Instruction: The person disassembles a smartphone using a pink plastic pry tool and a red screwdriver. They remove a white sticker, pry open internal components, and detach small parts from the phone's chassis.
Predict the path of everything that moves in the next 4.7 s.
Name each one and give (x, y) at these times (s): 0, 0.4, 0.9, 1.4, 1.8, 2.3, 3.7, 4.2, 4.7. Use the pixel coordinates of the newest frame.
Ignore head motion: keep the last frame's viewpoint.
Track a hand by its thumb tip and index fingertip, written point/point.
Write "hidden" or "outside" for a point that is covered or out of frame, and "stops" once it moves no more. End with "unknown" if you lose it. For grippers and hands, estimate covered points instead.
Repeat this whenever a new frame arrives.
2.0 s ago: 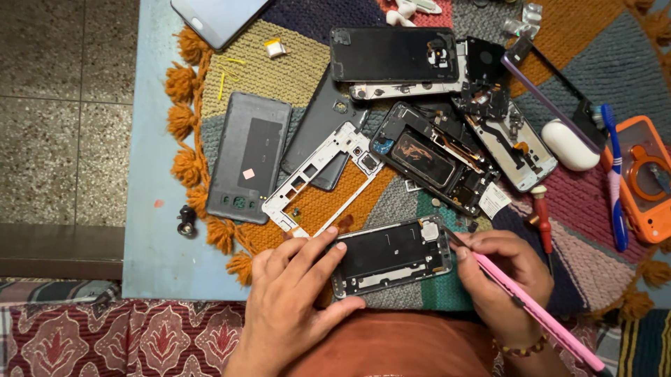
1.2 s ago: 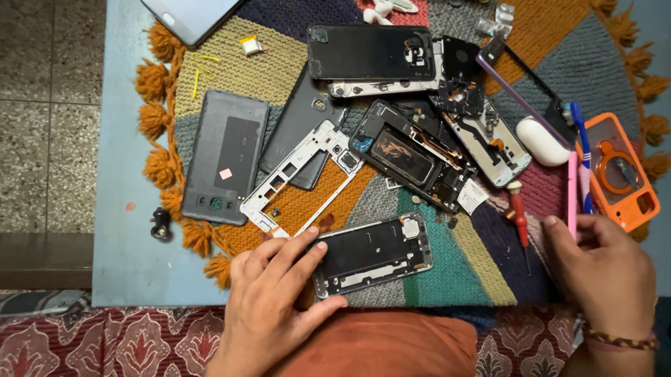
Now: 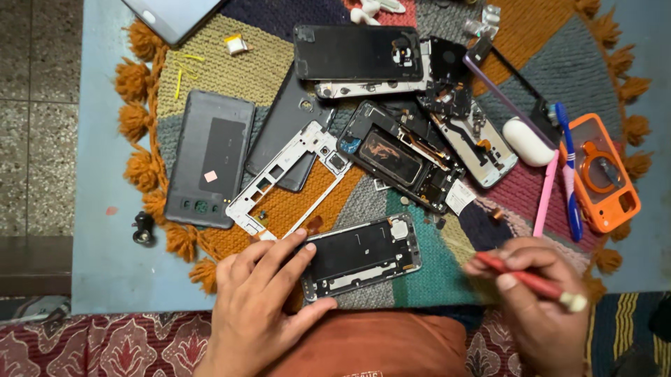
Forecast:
red screwdriver with white cap: (519, 278) (498, 289) (491, 285) (477, 290) (470, 294) (506, 268) (419, 265) (361, 286) (357, 285)
left hand: (331, 303)/(307, 248) (335, 306)/(310, 244) (354, 300)/(337, 254) (392, 316)/(388, 298) (364, 313)/(369, 297) (316, 284)/(304, 281) (331, 286)/(312, 267) (335, 284)/(310, 261) (340, 288)/(319, 271)
right hand: (506, 274)/(509, 268) (480, 288)/(498, 275) (479, 289)/(487, 273) (471, 294)/(475, 275) (463, 301)/(470, 281) (498, 274)/(515, 255) (405, 272)/(409, 258) (366, 288)/(341, 256) (360, 280)/(339, 257)

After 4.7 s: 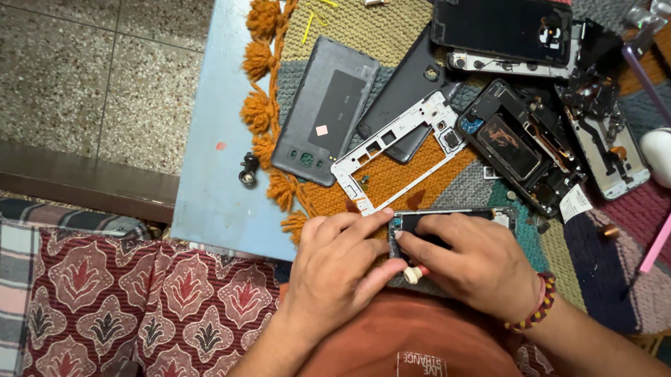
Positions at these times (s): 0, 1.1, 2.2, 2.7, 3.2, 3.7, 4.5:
red screwdriver with white cap: (419, 271) (430, 278) (525, 250) (515, 272) (636, 291) (654, 262) (549, 266)
left hand: (401, 269)/(383, 248) (405, 271)/(390, 253) (401, 265)/(399, 240) (395, 263)/(395, 230) (390, 260)/(390, 230) (351, 243)/(351, 198) (323, 196)/(297, 161)
right hand: (418, 267)/(404, 239) (422, 275)/(408, 236) (511, 231)/(482, 228) (503, 260)/(493, 262) (605, 280)/(612, 279) (608, 269)/(604, 271) (521, 248)/(531, 249)

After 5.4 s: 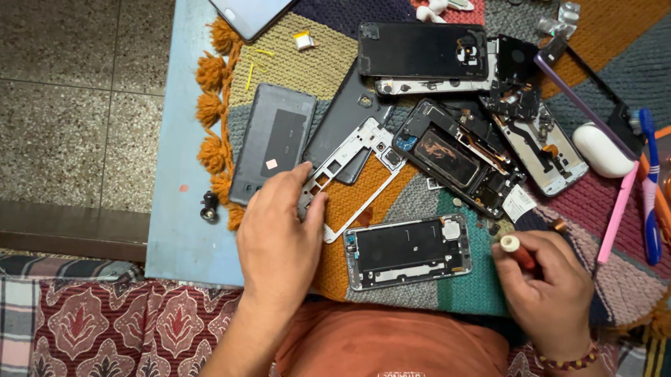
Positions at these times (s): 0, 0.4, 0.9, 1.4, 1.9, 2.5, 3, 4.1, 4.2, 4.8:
pink pry tool with metal blade: (616, 217) (616, 217) (616, 217) (616, 217) (616, 217) (644, 216) (609, 311) (521, 321) (522, 322) (509, 320)
red screwdriver with white cap: (521, 257) (481, 255) (475, 255) (528, 257) (518, 263) stops
white phone midframe: (347, 180) (338, 175) (378, 241) (389, 243) stops
left hand: (322, 197)/(306, 166) (302, 187)/(290, 155) (332, 240)/(329, 207) (404, 283)/(395, 233) (406, 290)/(394, 228) stops
right hand: (498, 246)/(511, 237) (449, 275)/(466, 231) (443, 276)/(458, 222) (512, 268)/(527, 244) (577, 251)/(605, 245) (628, 254)/(653, 241) (590, 308)/(598, 311) (475, 298)/(488, 297) (474, 297)/(485, 296) (458, 306)/(485, 304)

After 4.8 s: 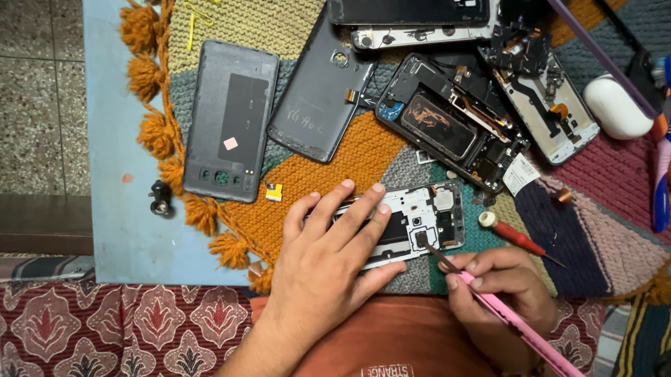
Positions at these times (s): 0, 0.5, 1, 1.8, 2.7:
pink pry tool with metal blade: (514, 318) (504, 323) (496, 334) (487, 342) (499, 341)
right hand: (451, 278)/(478, 277) (443, 289)/(460, 285) (446, 303)/(453, 295) (438, 297)/(440, 292) (444, 294)/(449, 289)

